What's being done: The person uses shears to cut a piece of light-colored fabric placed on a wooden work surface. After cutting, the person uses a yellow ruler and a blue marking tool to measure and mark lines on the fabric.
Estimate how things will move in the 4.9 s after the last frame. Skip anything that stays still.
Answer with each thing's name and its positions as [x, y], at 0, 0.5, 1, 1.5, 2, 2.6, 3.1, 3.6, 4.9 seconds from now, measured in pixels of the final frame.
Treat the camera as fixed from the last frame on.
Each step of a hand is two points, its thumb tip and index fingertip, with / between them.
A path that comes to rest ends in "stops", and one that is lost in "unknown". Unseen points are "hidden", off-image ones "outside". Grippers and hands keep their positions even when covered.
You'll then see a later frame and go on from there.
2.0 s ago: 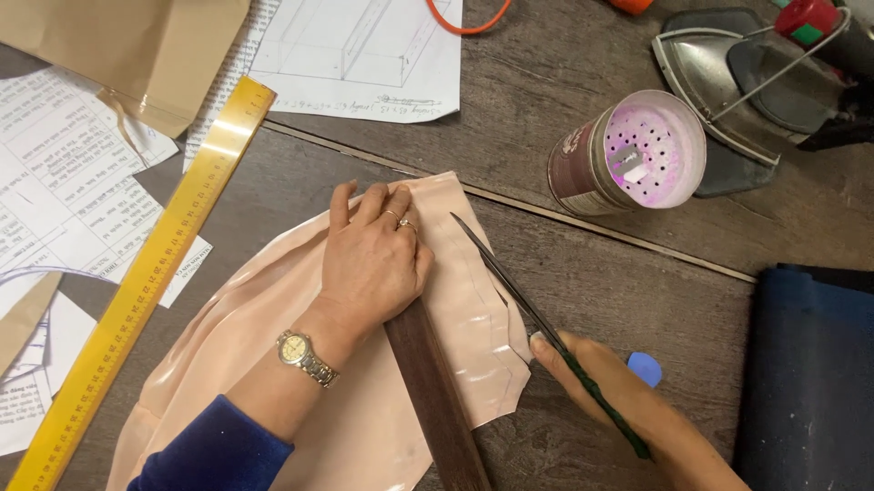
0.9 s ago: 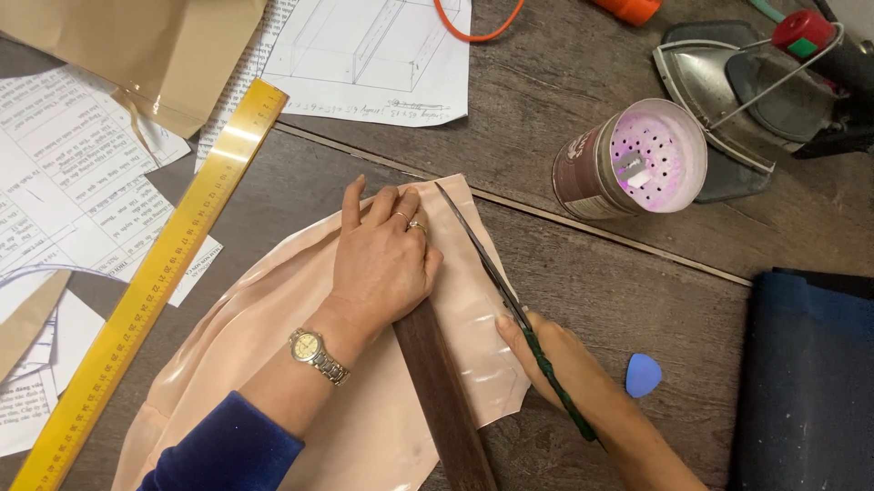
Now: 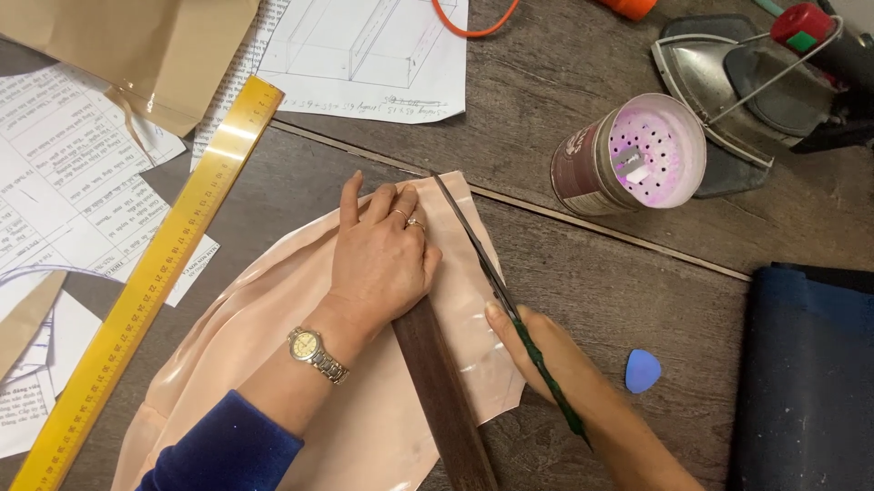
green-handled shears: [511, 311] [505, 311] [599, 346] [679, 406] [673, 402] [683, 396] [681, 393] [685, 367] [685, 367]
peach fabric scraps: hidden hidden [496, 249] [542, 313] [626, 341] [613, 343] [538, 447] outside hidden
left hand: [433, 239]/[415, 219] [431, 236]/[414, 218] [425, 244]/[415, 220] [553, 301]/[538, 282] [575, 361]/[592, 294] [595, 333]/[601, 328] [541, 417]/[531, 401] outside outside
right hand: [487, 309]/[519, 345] [484, 311]/[514, 346] [579, 359]/[609, 396] [656, 426]/[682, 438] [663, 421]/[689, 425] [671, 426]/[703, 423] [675, 437]/[715, 427] outside outside

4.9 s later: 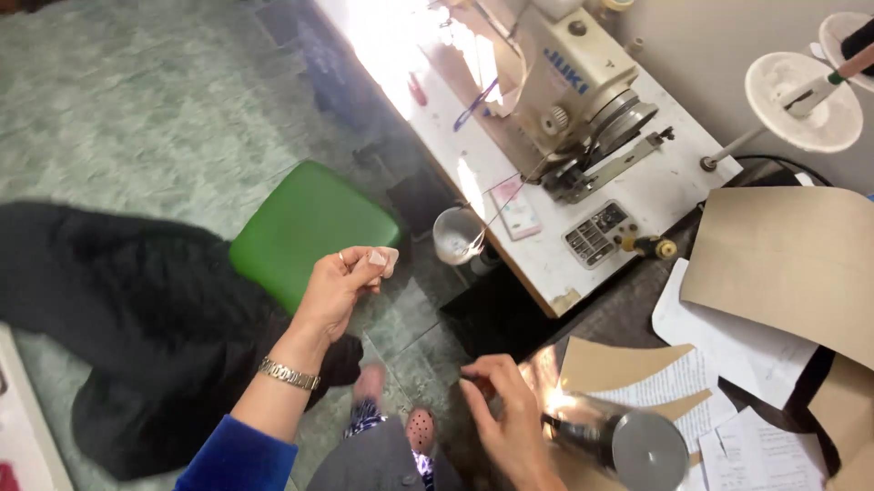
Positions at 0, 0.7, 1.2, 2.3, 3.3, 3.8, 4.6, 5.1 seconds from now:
left hand: [386, 258]/[385, 267] [446, 233]/[460, 221] [481, 302]/[477, 309] outside outside outside outside outside
right hand: [465, 383]/[462, 376] [494, 338]/[499, 338] outside outside outside outside outside outside

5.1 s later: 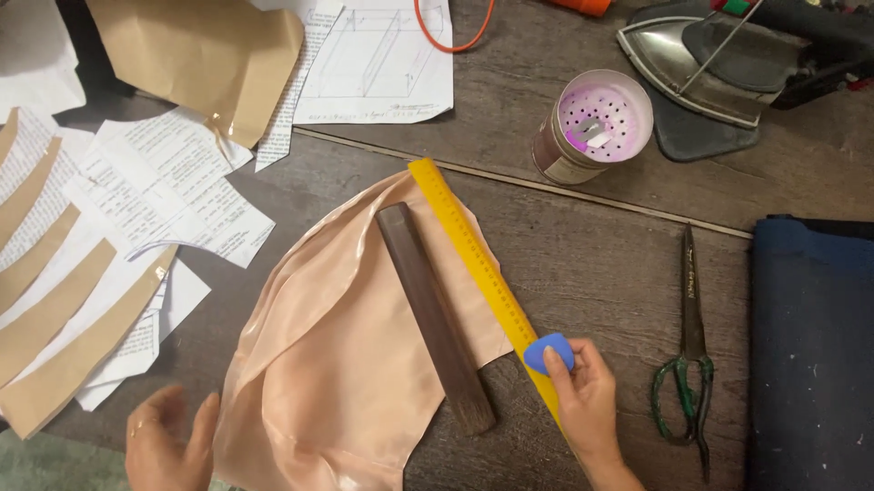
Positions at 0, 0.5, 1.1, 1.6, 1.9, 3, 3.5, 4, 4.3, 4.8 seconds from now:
yellow ruler: [511, 316] [491, 331] [489, 315] [486, 313] [485, 310] stops
blue tailor's chalk: [549, 355] [529, 361] [531, 360] [529, 358] [529, 358] [517, 356] [517, 364] [536, 295] [472, 184] [451, 166]
left hand: [216, 398]/[186, 384] [391, 185]/[396, 188] [399, 166]/[398, 170] [381, 179]/[383, 178] [372, 181]/[384, 178] [408, 177]/[393, 188] [411, 180]/[396, 190] [414, 180]/[394, 188] [409, 181]/[394, 176] [408, 180]/[394, 176]
right hand: [549, 352]/[550, 353] [531, 357]/[527, 363] [531, 360]/[533, 366] [530, 360]/[532, 366] [530, 359]/[529, 363] [517, 357]/[519, 359] [515, 364]/[519, 370] [529, 296]/[532, 296] [471, 190]/[477, 180] [454, 166]/[455, 154]

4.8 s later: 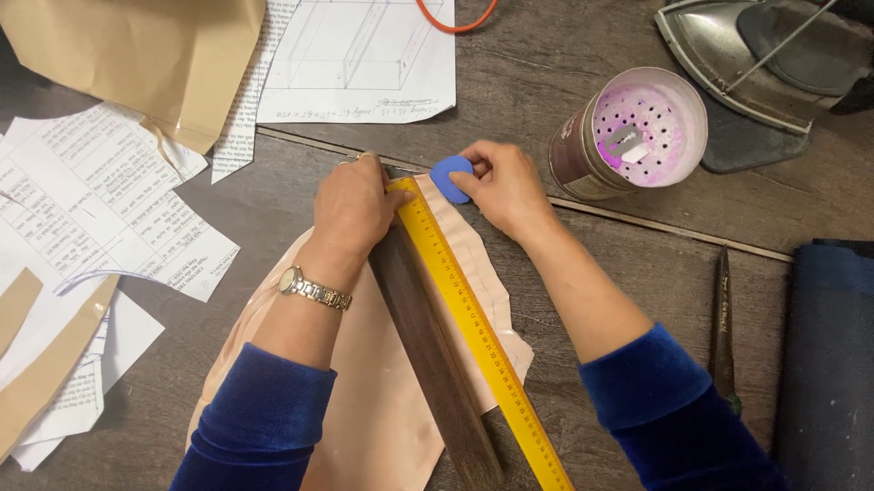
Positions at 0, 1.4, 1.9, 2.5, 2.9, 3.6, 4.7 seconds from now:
yellow ruler: [486, 348] [484, 350] [484, 352] [493, 363] [498, 375] [493, 375] [552, 374]
blue tailor's chalk: [453, 179] [446, 184] [453, 192] [547, 374] [538, 437] [536, 418] [601, 420]
left hand: [402, 195]/[384, 189] [402, 199]/[380, 192] [400, 195]/[381, 190] [402, 198]/[377, 194] [412, 192]/[382, 209] [400, 177]/[375, 207] [411, 207]/[393, 227]
right hand: [457, 178]/[458, 162] [441, 182]/[438, 169] [449, 189]/[443, 176] [545, 373]/[542, 370] [540, 435]/[542, 438] [540, 417]/[535, 414] [610, 410]/[600, 417]

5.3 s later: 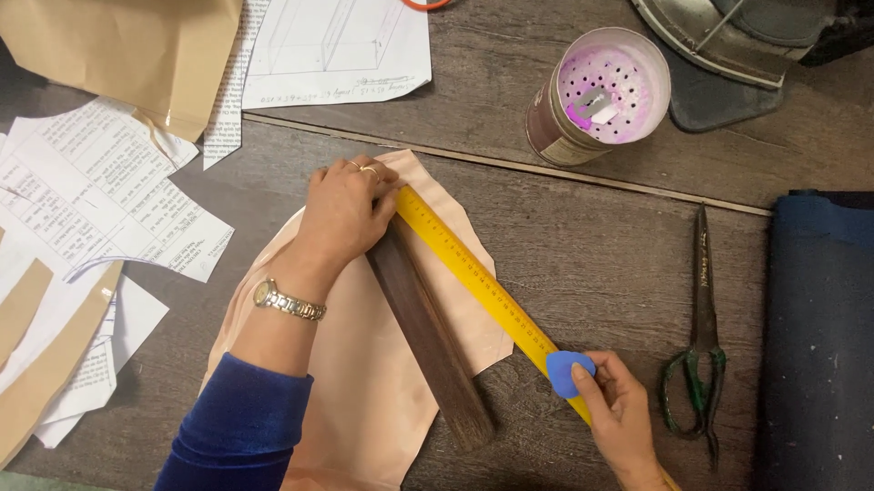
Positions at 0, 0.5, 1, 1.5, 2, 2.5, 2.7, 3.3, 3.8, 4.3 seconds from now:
yellow ruler: [533, 340] [528, 337] [534, 338] [541, 332] [537, 334] [531, 324] stops
blue tailor's chalk: [569, 372] [555, 369] [559, 365] [576, 361] [522, 249] [446, 167] stops
left hand: [392, 189]/[395, 186] [409, 210]/[403, 203] [415, 212]/[406, 206] [417, 212]/[408, 198] [413, 223]/[410, 199] stops
right hand: [576, 370]/[572, 369] [562, 369]/[561, 366] [565, 365]/[566, 362] [581, 363]/[583, 359] [526, 248]/[530, 238] [451, 160]/[449, 151] [442, 157]/[440, 150] [440, 163]/[439, 156] stops

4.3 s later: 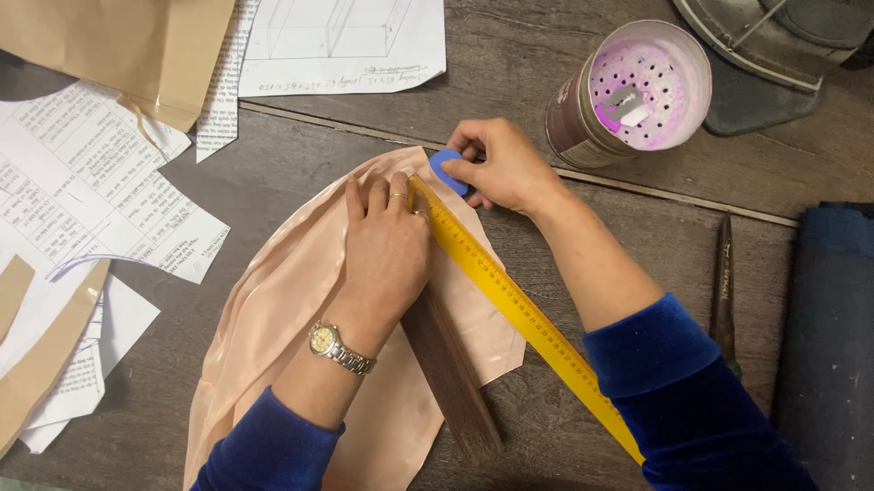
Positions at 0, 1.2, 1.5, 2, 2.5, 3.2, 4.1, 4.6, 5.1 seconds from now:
yellow ruler: [541, 334] [554, 356] [550, 360] [572, 355] [579, 352] [582, 350] [575, 341] [570, 337] [571, 335]
blue tailor's chalk: [451, 170] [583, 386] [571, 392] [594, 378] [607, 379] [610, 375] [596, 336] [475, 180] [475, 193]
left hand: [418, 229]/[417, 202] [427, 227]/[404, 202] [431, 231]/[405, 198] [430, 225]/[412, 199] [442, 250]/[433, 217] [444, 250]/[436, 213] [439, 263]/[427, 248] [451, 275]/[448, 232] [468, 289]/[455, 235]
right hand: [446, 168]/[444, 161] [589, 386]/[591, 385] [576, 390]/[576, 389] [598, 375]/[598, 375] [611, 378]/[611, 380] [615, 372]/[615, 375] [598, 334]/[602, 330] [484, 178]/[484, 167] [472, 187]/[471, 179]

